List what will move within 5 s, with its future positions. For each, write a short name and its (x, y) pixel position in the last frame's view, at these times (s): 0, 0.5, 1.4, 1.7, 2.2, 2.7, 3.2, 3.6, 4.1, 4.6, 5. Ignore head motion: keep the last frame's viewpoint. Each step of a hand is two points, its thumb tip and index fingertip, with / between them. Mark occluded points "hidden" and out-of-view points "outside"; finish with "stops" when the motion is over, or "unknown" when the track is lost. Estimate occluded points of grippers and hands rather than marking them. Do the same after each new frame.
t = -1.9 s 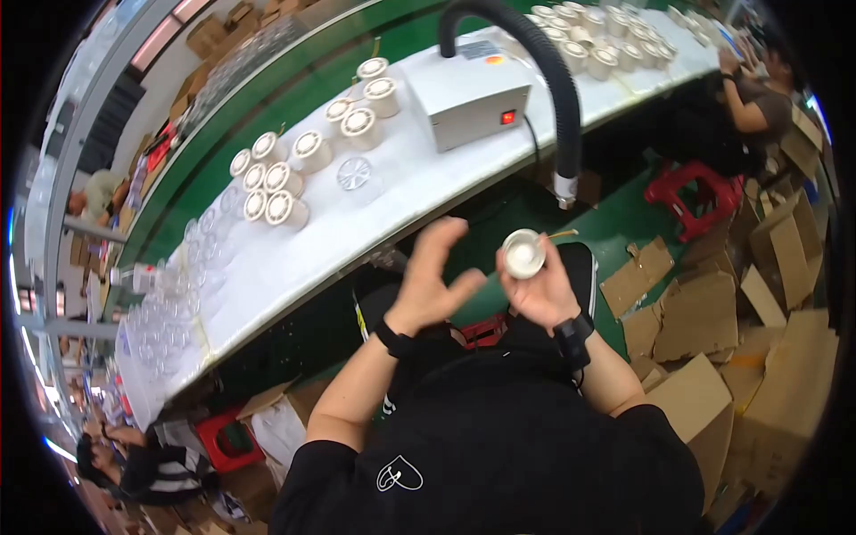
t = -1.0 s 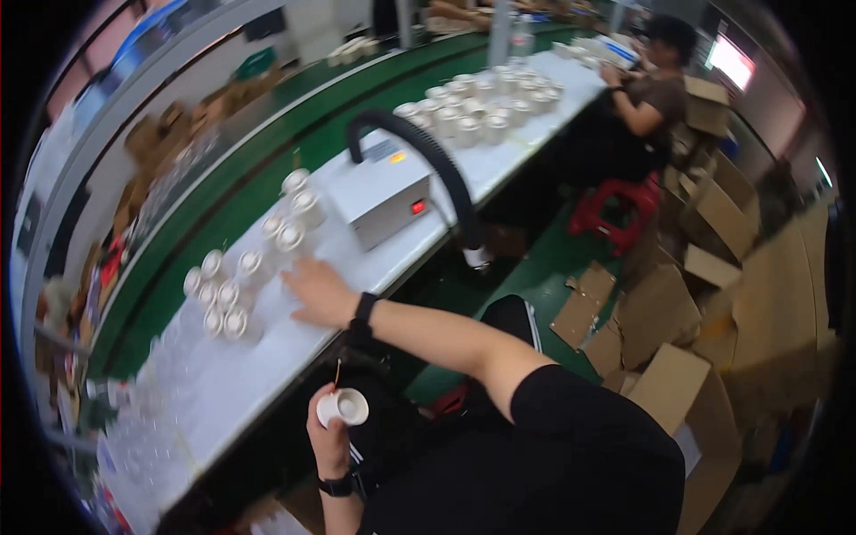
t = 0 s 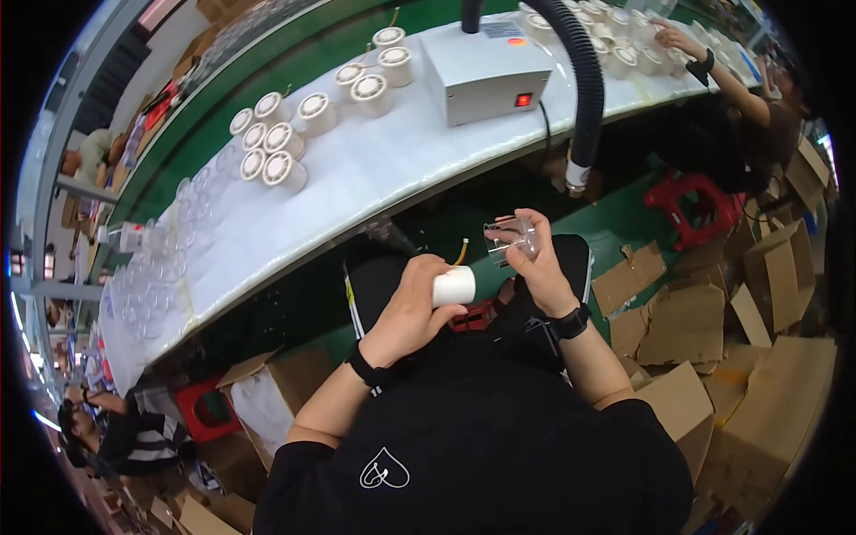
white cylindrical housing with wire: (453, 286) (426, 286) (435, 276) (396, 250) (266, 197) (260, 206) stops
white cylindrical housing with wire: (370, 92) (370, 92) (370, 92) (370, 92) (381, 88) (403, 108) (544, 222) (566, 261) (523, 236) (382, 247) (446, 299)
clear plastic cover: (512, 238) (457, 265) (441, 274) (402, 247) (271, 200) (266, 211) stops
clear plastic cover: hidden hidden hidden (197, 243) (197, 243) (191, 217) (359, 173) (358, 147) (355, 148) (355, 148) (484, 215)
left hand: (459, 307)/(444, 265) (448, 306)/(421, 262) (448, 310)/(417, 248) (410, 269)/(371, 219) (288, 201)/(252, 182) (225, 202)/(201, 196) (380, 183)/(351, 148) (380, 157)/(343, 131) (473, 258)/(464, 221) (400, 268)/(370, 228) (452, 324)/(448, 282)
right hand: (511, 248)/(510, 216) (449, 279)/(448, 245) (438, 295)/(435, 250) (406, 260)/(401, 220) (366, 105)/(384, 68) (386, 122)/(411, 93) (524, 227)/(547, 205) (570, 261)/(563, 244) (543, 230)/(511, 224) (381, 181)/(393, 138) (501, 203)/(475, 202)

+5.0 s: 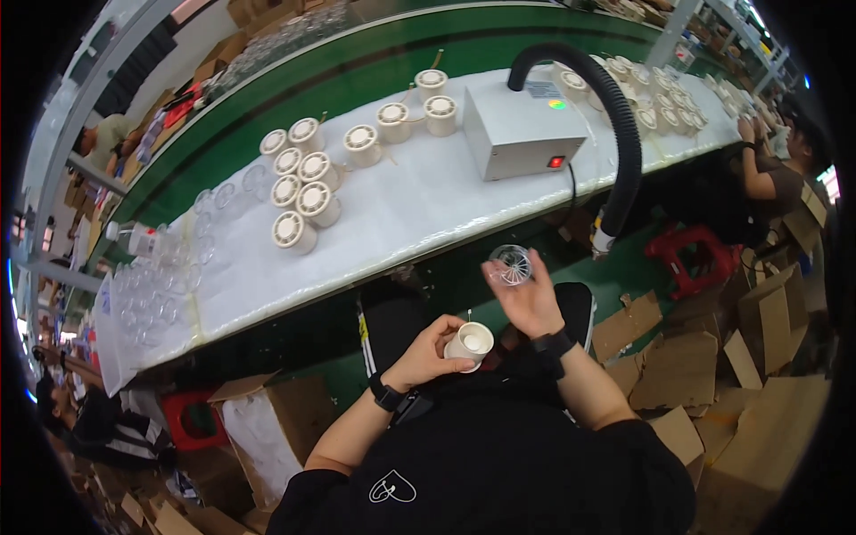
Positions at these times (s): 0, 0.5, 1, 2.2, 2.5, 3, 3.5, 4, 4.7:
white cylindrical housing with wire: (469, 344) (493, 318) (470, 307) (442, 264) (360, 184) stops
white cylindrical housing with wire: (440, 114) (440, 114) (440, 114) (440, 114) (440, 114) (433, 116) (552, 286) (572, 310) (512, 304)
clear plastic cover: (510, 266) (545, 281) (498, 294) (448, 262) (363, 188) stops
clear plastic cover: hidden hidden hidden (211, 252) (211, 252) (210, 247) (209, 240) (423, 186) (433, 186)
left hand: (473, 367)/(471, 328) (501, 335)/(491, 302) (489, 328)/(465, 286) (453, 284)/(415, 229) (372, 199)/(346, 161) (244, 227)/(210, 218) (232, 236)/(202, 227) (443, 192)/(420, 162) (516, 335)/(512, 271)
right hand: (527, 255)/(501, 252) (569, 276)/(548, 261) (500, 317)/(495, 268) (443, 286)/(445, 228) (422, 122)/(430, 87) (433, 135)/(432, 99) (535, 295)/(562, 261) (586, 301)/(570, 288) (522, 277)/(486, 294)

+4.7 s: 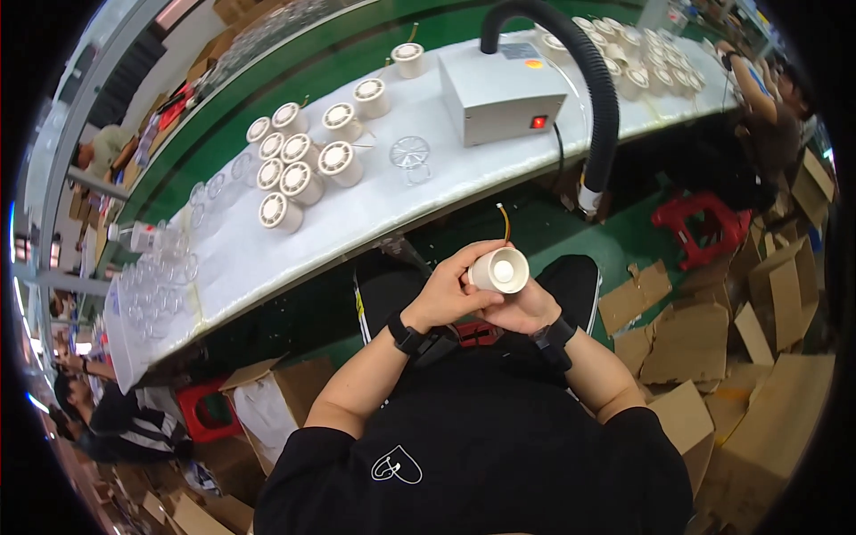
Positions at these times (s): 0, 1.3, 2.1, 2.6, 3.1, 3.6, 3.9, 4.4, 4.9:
white cylindrical housing with wire: (500, 272) (483, 287) (467, 288) (456, 297) (213, 217) (247, 200) stops
white cylindrical housing with wire: (408, 59) (408, 59) (408, 59) (408, 59) (408, 59) (422, 59) (400, 32) (510, 254) (559, 273)
clear plastic cover: (411, 156) (529, 264) (472, 286) (459, 296) (217, 221) (251, 204) stops
clear plastic cover: (245, 169) (245, 169) (245, 169) (245, 169) (245, 169) (245, 169) (258, 153) (355, 160) (408, 147)
left hand: (503, 303)/(497, 237) (493, 304)/(485, 269) (468, 321)/(453, 255) (472, 320)/(443, 262) (241, 219)/(206, 202) (245, 192)/(233, 162) (261, 166)/(255, 149) (363, 175)/(355, 129) (424, 157)/(402, 122)
right hand: (509, 244)/(472, 262) (557, 237)/(527, 250) (481, 255)/(463, 267) (465, 270)/(450, 271) (393, 131)/(398, 101) (415, 69)/(410, 45) (390, 47)/(399, 15) (492, 267)/(507, 242) (563, 275)/(570, 251)

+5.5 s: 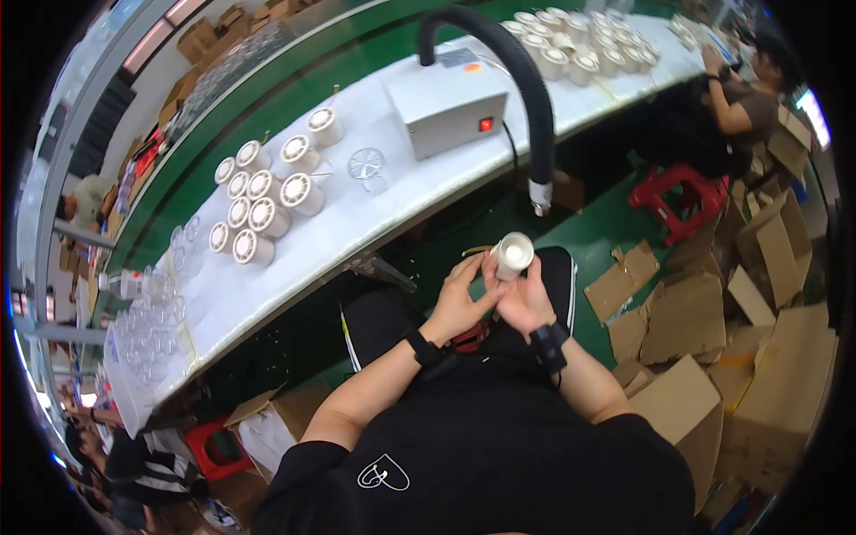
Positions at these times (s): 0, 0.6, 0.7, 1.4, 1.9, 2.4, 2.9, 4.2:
white cylindrical housing with wire: (512, 255) (348, 306) (368, 308) (417, 319) (439, 311) (424, 307) (422, 301) (219, 204)
clear plastic cover: (366, 167) (366, 167) (382, 177) (491, 254) (481, 264) (450, 289) (426, 298) (224, 207)
left hand: (494, 291)/(484, 256) (374, 318)/(338, 284) (383, 325)/(352, 288) (430, 335)/(414, 306) (438, 326)/(435, 295) (429, 324)/(421, 292) (435, 331)/(404, 275) (215, 239)/(207, 207)
right hand: (529, 249)/(500, 245) (360, 227)/(357, 189) (351, 200)/(339, 168) (511, 249)/(486, 244) (511, 252)/(487, 245) (450, 277)/(447, 277) (429, 291)/(433, 280) (449, 265)/(442, 256)

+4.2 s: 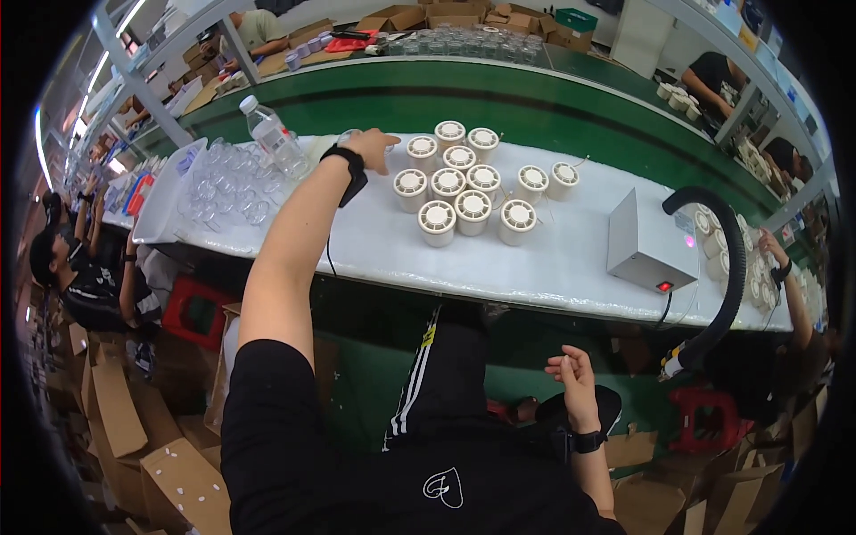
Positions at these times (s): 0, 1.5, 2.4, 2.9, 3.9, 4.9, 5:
white cylindrical housing with wire: (563, 179) (562, 177) (621, 422) (601, 388) (495, 375) stops
clear plastic cover: (376, 151) (538, 266) (584, 262) (573, 252) (591, 338) (562, 351) (552, 353)
left hand: (379, 171)/(391, 139) (542, 293)/(534, 242) (582, 284)/(577, 237) (561, 326)/(565, 287) (500, 385)/(488, 364) (505, 375)/(508, 341) (505, 384)/(512, 351)
right hand: (564, 358)/(561, 347) (553, 186)/(572, 166) (624, 417)/(632, 401) (619, 385)/(599, 368) (612, 334)/(603, 317) (560, 362)/(573, 321) (552, 365)/(562, 320)

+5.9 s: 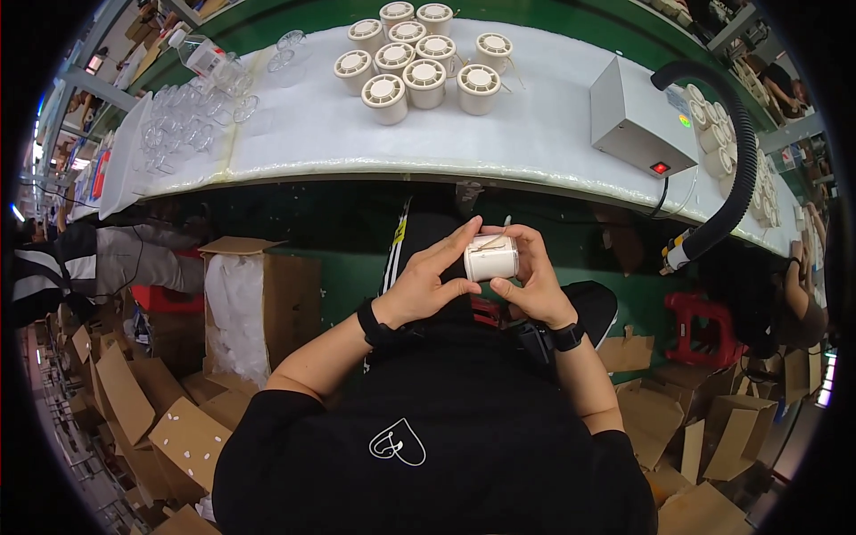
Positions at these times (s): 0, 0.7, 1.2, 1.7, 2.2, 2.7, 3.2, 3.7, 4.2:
white cylindrical housing with wire: (491, 258) (500, 263) (499, 261) (499, 262) (479, 238) (323, 28) (330, 53) stops
clear plastic cover: (498, 257) (506, 263) (505, 261) (504, 262) (484, 239) (323, 34) (332, 60) stops
clear plastic cover: (292, 43) (292, 43) (292, 43) (292, 43) (292, 43) (293, 42) (294, 42) (295, 49) (281, 58)
left hand: (478, 288)/(475, 218) (488, 300)/(491, 222) (483, 299)/(497, 226) (482, 302)/(491, 222) (479, 258)/(466, 188) (336, 41)/(319, 16) (303, 35)/(294, 17) (302, 57)/(290, 34) (293, 71)/(283, 45)
right hand: (492, 283)/(502, 228) (497, 293)/(518, 239) (497, 292)/(517, 236) (496, 296)/(518, 243) (465, 260)/(491, 210) (532, 124)/(540, 111) stops

